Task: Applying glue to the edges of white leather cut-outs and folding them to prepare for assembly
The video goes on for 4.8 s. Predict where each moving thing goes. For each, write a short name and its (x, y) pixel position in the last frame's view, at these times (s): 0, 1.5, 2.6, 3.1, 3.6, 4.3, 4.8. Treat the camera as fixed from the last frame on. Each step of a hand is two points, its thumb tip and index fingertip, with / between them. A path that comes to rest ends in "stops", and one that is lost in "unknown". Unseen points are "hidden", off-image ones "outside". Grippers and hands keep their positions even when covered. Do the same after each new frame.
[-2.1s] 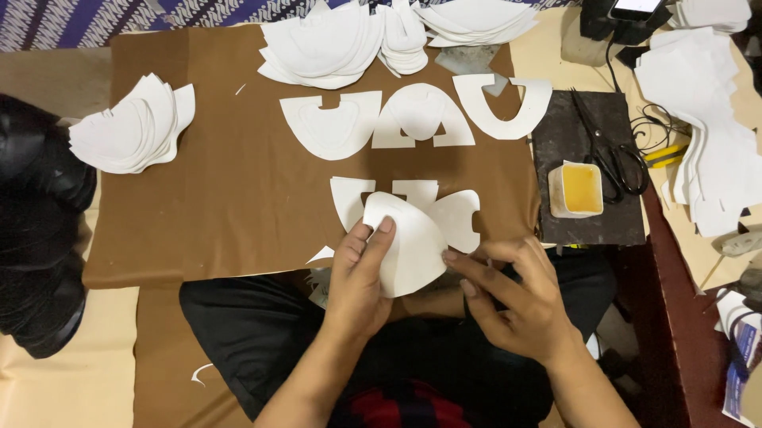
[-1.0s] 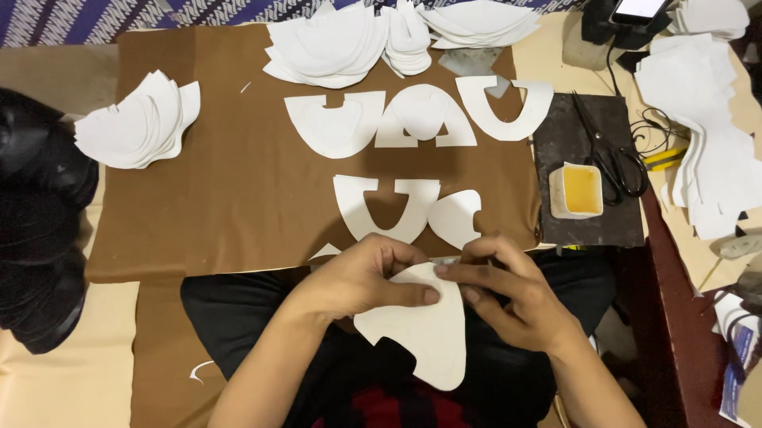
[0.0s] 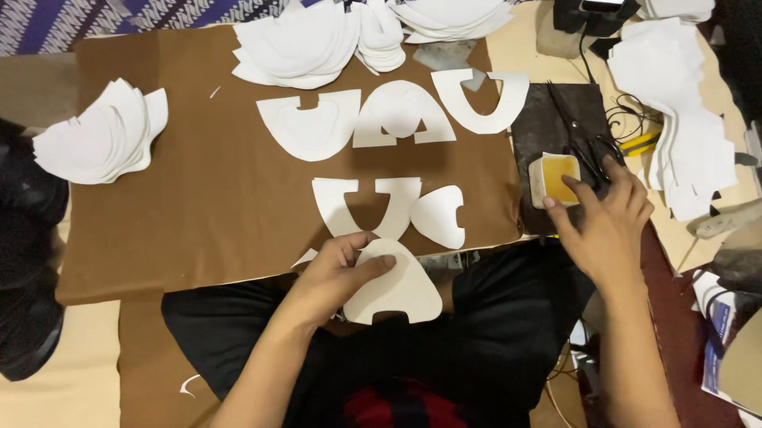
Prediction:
small white notched leather piece: (394, 285) (412, 325) (400, 287) (404, 282) (414, 328) (408, 314) (408, 253)
left hand: (394, 258)/(400, 256) (429, 301)/(430, 293) (410, 257)/(408, 255) (391, 254)/(395, 246) (415, 342)/(420, 320) (422, 288)/(425, 274) (384, 223)/(386, 221)
right hand: (549, 204)/(564, 180) (438, 284)/(430, 277) (452, 291)/(445, 291) (465, 281)/(459, 290) (449, 290)/(438, 300) (444, 280)/(431, 277) (505, 232)/(488, 200)

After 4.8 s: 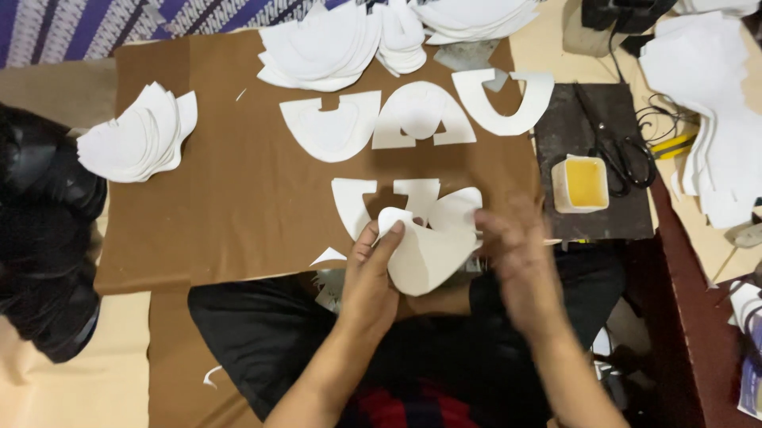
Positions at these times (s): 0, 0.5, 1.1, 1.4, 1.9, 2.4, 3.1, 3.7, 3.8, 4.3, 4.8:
small white notched leather piece: (425, 252) (487, 151) (496, 102) stops
small white notched leather piece: (457, 209) (457, 209) (457, 209) (457, 209) (457, 209) (457, 209) (457, 209) (453, 213) (452, 213) (411, 206) (387, 226)
left hand: (401, 222)/(404, 220) (384, 206)/(371, 196) (445, 243)/(449, 229) (556, 215)/(554, 185) (570, 213)/(563, 149) (567, 212)/(562, 151) (589, 225)/(567, 153) (365, 219)/(331, 211) (367, 217)/(331, 213) (373, 224)/(361, 225) (387, 227)/(367, 226)
right hand: (525, 233)/(508, 201) (492, 156)/(538, 124) (561, 173)/(610, 151) (602, 207)/(642, 196) (623, 209)/(613, 175) (589, 223)/(589, 204) (556, 222)/(649, 198) (457, 233)/(495, 209) (456, 230)/(491, 204) (429, 212)/(461, 173) (408, 217)/(417, 174)

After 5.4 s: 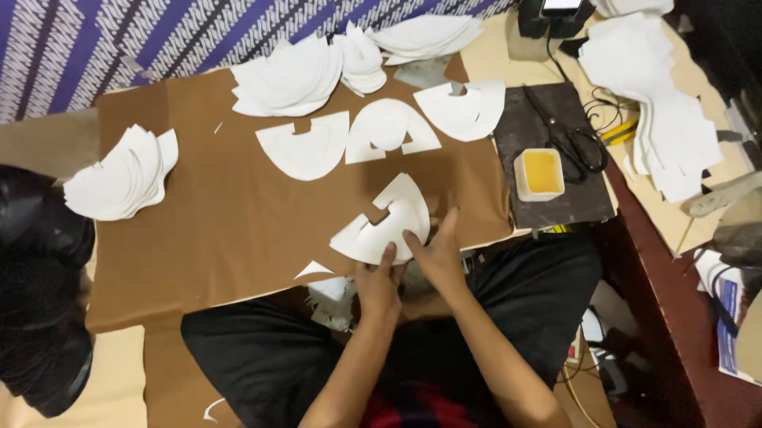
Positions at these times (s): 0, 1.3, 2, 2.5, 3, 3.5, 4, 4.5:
small white notched leather piece: (392, 231) (575, 127) (565, 117) (550, 122) stops
white U-shaped leather cut-out: (381, 222) (552, 122) (550, 113) (536, 115) stops
small white notched leather piece: (304, 147) (304, 147) (304, 147) (304, 147) (304, 147) (301, 145) (296, 156) (365, 203)
left hand: (395, 235)/(374, 238) (408, 250)/(417, 247) (403, 249)/(406, 251) (388, 228)/(389, 233) (288, 152)/(267, 148) (298, 153)/(273, 148) (289, 160)/(275, 157) (320, 177)/(309, 162)
right hand: (399, 229)/(451, 196) (580, 137)/(630, 131) (573, 125)/(616, 117) (583, 120)/(618, 102) (415, 197)/(426, 184) (418, 203)/(431, 185) (403, 194)/(433, 165) (376, 195)/(406, 155)

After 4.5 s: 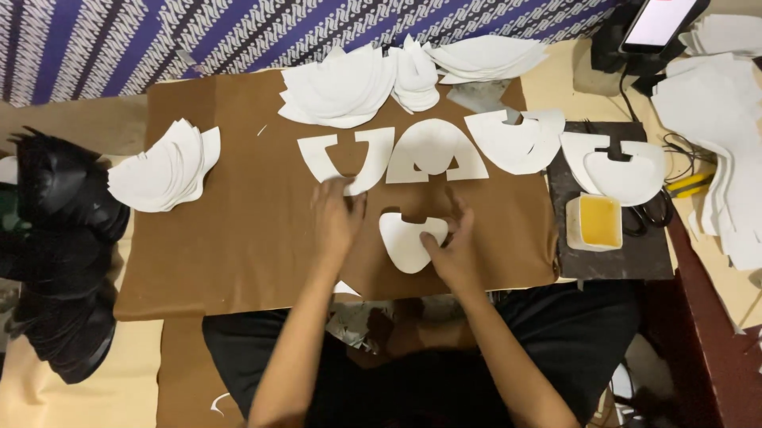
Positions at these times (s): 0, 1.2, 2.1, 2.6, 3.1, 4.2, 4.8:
white U-shaped leather cut-out: (346, 163) (429, 244) (484, 229) (431, 264) (428, 272) (431, 260) (430, 260)
left hand: (361, 197)/(352, 180) (412, 276)/(410, 251) (370, 231)/(391, 261) (415, 287)/(403, 257) (422, 279)/(411, 272) (404, 273)/(380, 272) (404, 275)/(380, 272)
right hand: (420, 227)/(457, 187) (471, 254)/(541, 208) (500, 250)/(590, 203) (471, 282)/(512, 228) (447, 293)/(454, 258) (448, 271)/(464, 253) (449, 271)/(464, 255)

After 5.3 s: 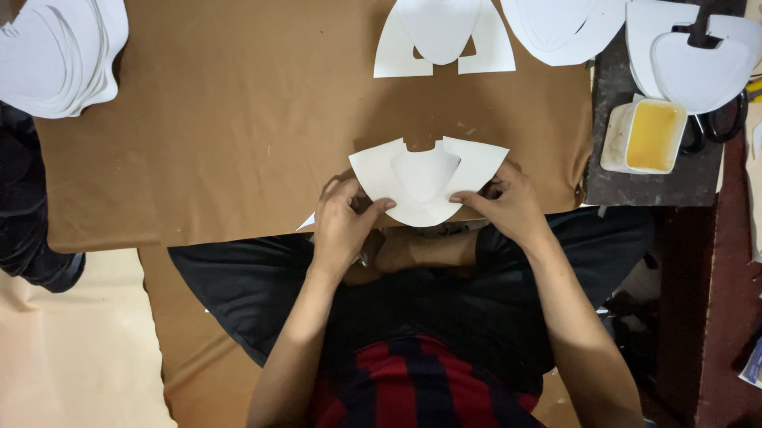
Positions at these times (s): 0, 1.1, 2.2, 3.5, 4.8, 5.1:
small white notched leather piece: (423, 175) (423, 175) (423, 175) (423, 175) (420, 186) (401, 207)
white U-shaped leather cut-out: (427, 182) (427, 181) (424, 179) (421, 176) (417, 183) (396, 211)
left hand: (395, 204)/(368, 197) (423, 239)/(424, 226) (454, 236)/(440, 200) (456, 214)/(453, 194) (474, 288)/(463, 276) (407, 224)/(385, 210)
right hand: (449, 196)/(470, 175) (446, 196)/(471, 173) (458, 182)/(469, 173) (458, 147)/(461, 131) (441, 172)/(461, 127) (427, 244)/(463, 203)

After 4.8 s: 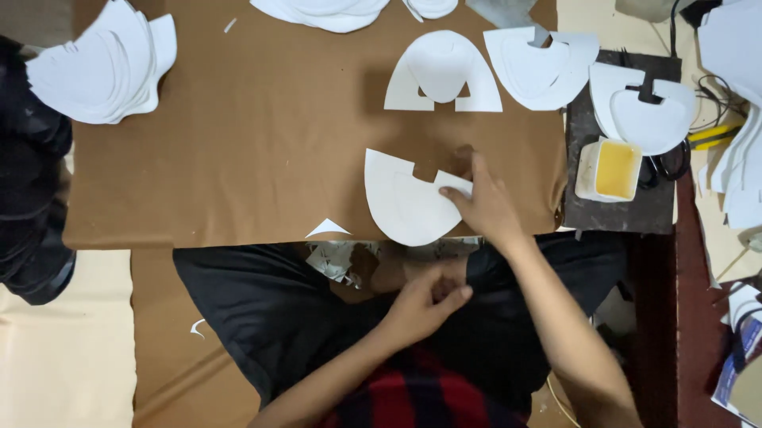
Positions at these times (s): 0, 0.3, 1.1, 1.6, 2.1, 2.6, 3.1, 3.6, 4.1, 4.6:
small white notched leather piece: (420, 201) (404, 216) (420, 177) stops
white U-shaped leather cut-out: (417, 200) (399, 221) (420, 174) stops
left hand: (467, 295)/(457, 286) (408, 232)/(387, 222) (430, 210)/(437, 181) (434, 211)/(427, 193) (404, 197)/(422, 160) (413, 194)/(430, 162) (413, 195)/(431, 167) (417, 195)/(440, 190) stops
right hand: (439, 189)/(457, 153) (427, 250)/(459, 215) (442, 167)/(468, 140) (452, 160)/(458, 143) (450, 177)/(454, 169) (450, 177)/(460, 159) (460, 191)/(469, 186) (452, 229)/(454, 185) (458, 205)/(455, 198) (453, 220)/(450, 214)

